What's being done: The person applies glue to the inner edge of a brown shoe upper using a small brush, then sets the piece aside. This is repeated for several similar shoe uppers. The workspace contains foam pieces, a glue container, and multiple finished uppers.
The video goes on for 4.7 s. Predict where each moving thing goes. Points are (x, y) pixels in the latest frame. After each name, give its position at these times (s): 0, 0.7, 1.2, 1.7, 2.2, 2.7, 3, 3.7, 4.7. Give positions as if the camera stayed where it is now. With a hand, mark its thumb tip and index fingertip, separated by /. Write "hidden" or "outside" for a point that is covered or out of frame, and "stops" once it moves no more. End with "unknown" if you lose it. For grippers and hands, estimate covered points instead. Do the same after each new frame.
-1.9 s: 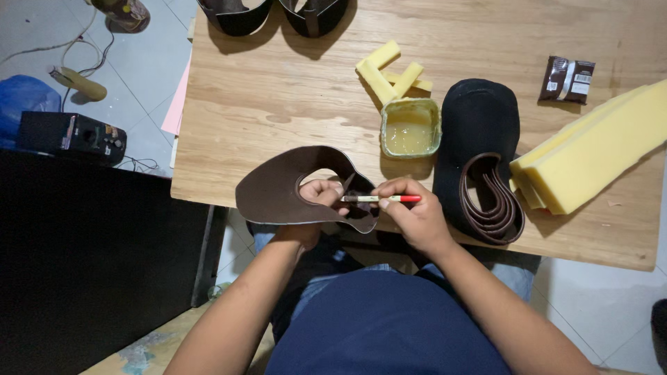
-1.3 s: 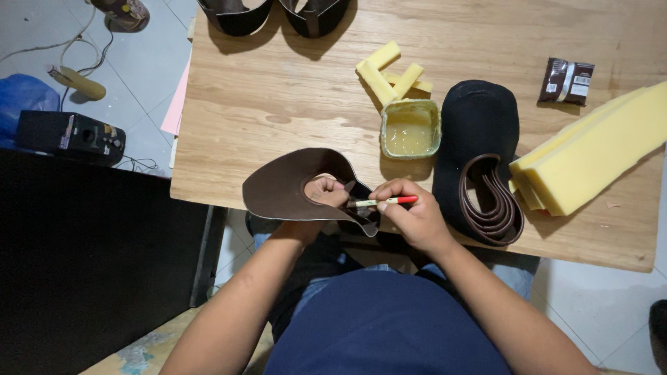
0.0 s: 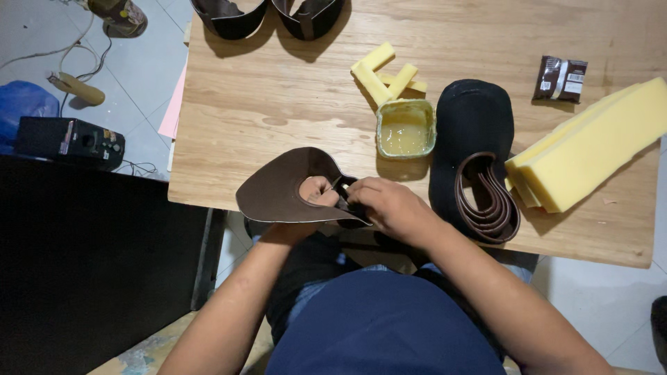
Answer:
brown and black shoe upper: (289, 189) (297, 205) (306, 217) (283, 183) (332, 211) (435, 13) outside outside outside
small red-tipped glue brush: (348, 191) (372, 204) (398, 210) (408, 195) (409, 192) stops
left hand: (334, 194)/(327, 203) (335, 194)/(328, 197) (341, 205)/(334, 208) (329, 190)/(325, 196) (373, 215)/(372, 199) (326, 135)/(302, 103) (328, 141)/(305, 111) (324, 140)/(302, 109) (320, 174)/(326, 164)
right hand: (370, 214)/(352, 199) (383, 225)/(383, 219) (407, 224)/(405, 216) (402, 188)/(425, 156) (399, 188)/(393, 169) (477, 24)/(477, 27) outside (492, 17)/(487, 13) (498, 256)/(514, 249)

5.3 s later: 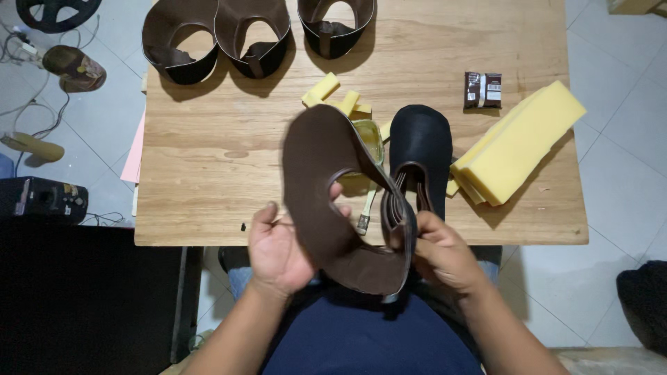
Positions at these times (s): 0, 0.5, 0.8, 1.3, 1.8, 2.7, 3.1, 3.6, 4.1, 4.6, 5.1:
brown and black shoe upper: (333, 203) (298, 228) (300, 230) (296, 220) (269, 229) (267, 224) (266, 225) (267, 225) (274, 236) (289, 220) (293, 216)
small red-tipped glue brush: (368, 206) (368, 206) (368, 206) (368, 206) (368, 206) (368, 206) (368, 206) (368, 206) (368, 206) (370, 200) (380, 162)
nested stack of black shoe uppers: (419, 172) (419, 177) (429, 100) stops
left hand: (272, 202)/(323, 181) (274, 229)/(311, 241) (268, 235)/(315, 250) (242, 235)/(275, 228) (311, 226)/(313, 212) (319, 220)/(318, 223) (318, 219)/(316, 223) (324, 225)/(319, 227) (311, 218)/(309, 220) (315, 200)/(309, 185) (310, 196)/(309, 187)
right hand: (409, 243)/(404, 232) (406, 247)/(412, 210) (423, 175)/(435, 143) (354, 249)/(348, 238) (320, 224)/(330, 200) (323, 236)/(327, 220) (320, 239)/(325, 219) (332, 224)/(334, 221) (334, 208)/(332, 203) (368, 198)/(389, 179) (386, 163)/(399, 157)

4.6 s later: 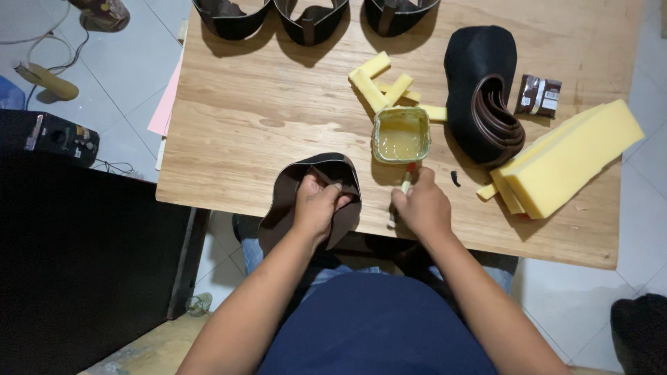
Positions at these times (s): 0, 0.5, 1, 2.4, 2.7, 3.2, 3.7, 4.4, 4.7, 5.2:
small red-tipped glue brush: (402, 193) (432, 156) (421, 129) (355, 182) (356, 187) (361, 177) (413, 142) (356, 178) (359, 184) (364, 179)
left hand: (340, 184)/(336, 167) (336, 179)/(336, 169) (339, 182)/(342, 175) (321, 177)/(333, 177) (318, 178)/(330, 180) (331, 180)/(336, 195) (324, 180)/(323, 171) (327, 181)/(335, 192) (325, 181)/(332, 198) (323, 181)/(333, 188)
right hand: (395, 190)/(419, 174) (428, 157)/(442, 153) (420, 139)/(426, 127) (356, 190)/(354, 180) (359, 195)/(358, 186) (358, 185)/(358, 173) (410, 145)/(417, 141) (356, 185)/(358, 174) (362, 190)/(365, 183) (366, 192)/(368, 183)

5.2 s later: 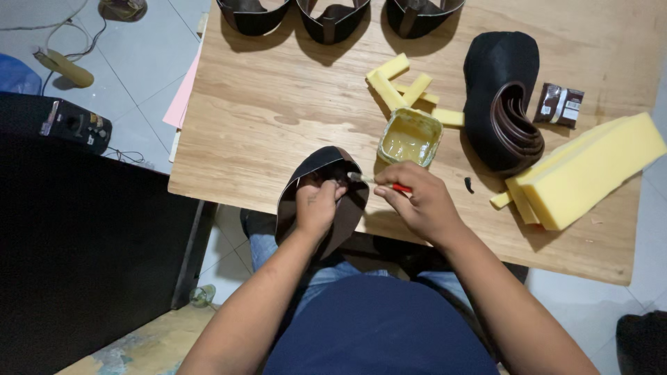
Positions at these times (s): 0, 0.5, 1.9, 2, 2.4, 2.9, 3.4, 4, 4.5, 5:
brown and black shoe upper: (322, 200) (321, 198) (315, 202) (313, 201) (306, 204) (312, 212) (312, 196) (306, 198) stops
small red-tipped glue brush: (379, 182) (430, 143) (351, 171) (352, 168) (330, 170) (361, 181) (432, 134) (352, 173) (351, 178) (359, 174)
left hand: (333, 180)/(343, 188) (330, 178)/(331, 175) (316, 175)/(318, 177) (316, 175)/(315, 174) (317, 180)/(311, 183) (329, 195)/(327, 196) (332, 179)/(331, 172) (333, 183)/(341, 172) (333, 185)/(337, 180) (323, 171)/(326, 173)
right hand: (378, 194)/(380, 185) (427, 146)/(432, 142) (346, 177)/(345, 167) (344, 173)/(344, 163) (329, 179)/(325, 168) (362, 182)/(366, 175) (426, 135)/(434, 124) (354, 188)/(354, 176) (357, 189)/(359, 179) (362, 185)/(361, 176)

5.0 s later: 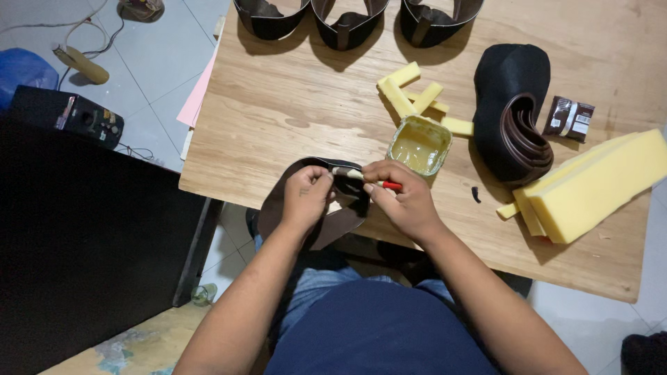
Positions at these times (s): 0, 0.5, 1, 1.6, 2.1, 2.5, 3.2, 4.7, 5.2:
brown and black shoe upper: (314, 202) (313, 204) (312, 204) (312, 204) (329, 213) (321, 214) (326, 212) (323, 179) (312, 241)
small red-tipped glue brush: (367, 178) (362, 190) (369, 195) (375, 197) (373, 190) (362, 192) (366, 198) (441, 216) (439, 224)
left hand: (331, 174)/(333, 176) (332, 172)/(338, 178) (329, 171)/(333, 172) (321, 167)/(327, 168) (334, 183)/(344, 180) (327, 180)/(328, 176) (327, 175)/(330, 182) (211, 166)/(213, 165) (352, 214)/(357, 196)
right hand: (369, 189)/(368, 180) (364, 199)/(363, 191) (368, 201)/(370, 194) (377, 204)/(376, 198) (373, 199)/(373, 189) (360, 203)/(360, 191) (367, 205)/(367, 198) (423, 190)/(418, 192) (417, 199)/(413, 203)

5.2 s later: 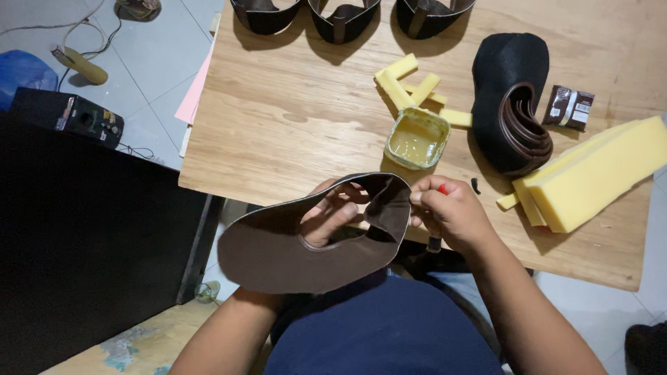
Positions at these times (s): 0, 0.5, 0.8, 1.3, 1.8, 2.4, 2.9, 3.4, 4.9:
brown and black shoe upper: (313, 235) (315, 254) (313, 257) (304, 219) (297, 203) (304, 204) (310, 198) (338, 155) (351, 144)
small red-tipped glue brush: (439, 217) (432, 205) (452, 210) (434, 139) (390, 184) (357, 198) (368, 197) (365, 200) (374, 206)
left hand: (352, 208)/(356, 190) (363, 227)/(363, 201) (350, 222)/(343, 190) (339, 195)/(336, 199) (339, 188)/(336, 189) (338, 186)/(335, 188) (339, 176)/(340, 178) (330, 172)/(348, 156) (339, 174)/(335, 174)
right hand: (417, 192)/(413, 196) (405, 204)/(401, 203) (443, 196)/(429, 191) (427, 143)/(432, 132) (399, 189)/(394, 178) (351, 207)/(353, 196) (367, 203)/(369, 194) (364, 207)/(366, 199) (375, 214)/(376, 208)

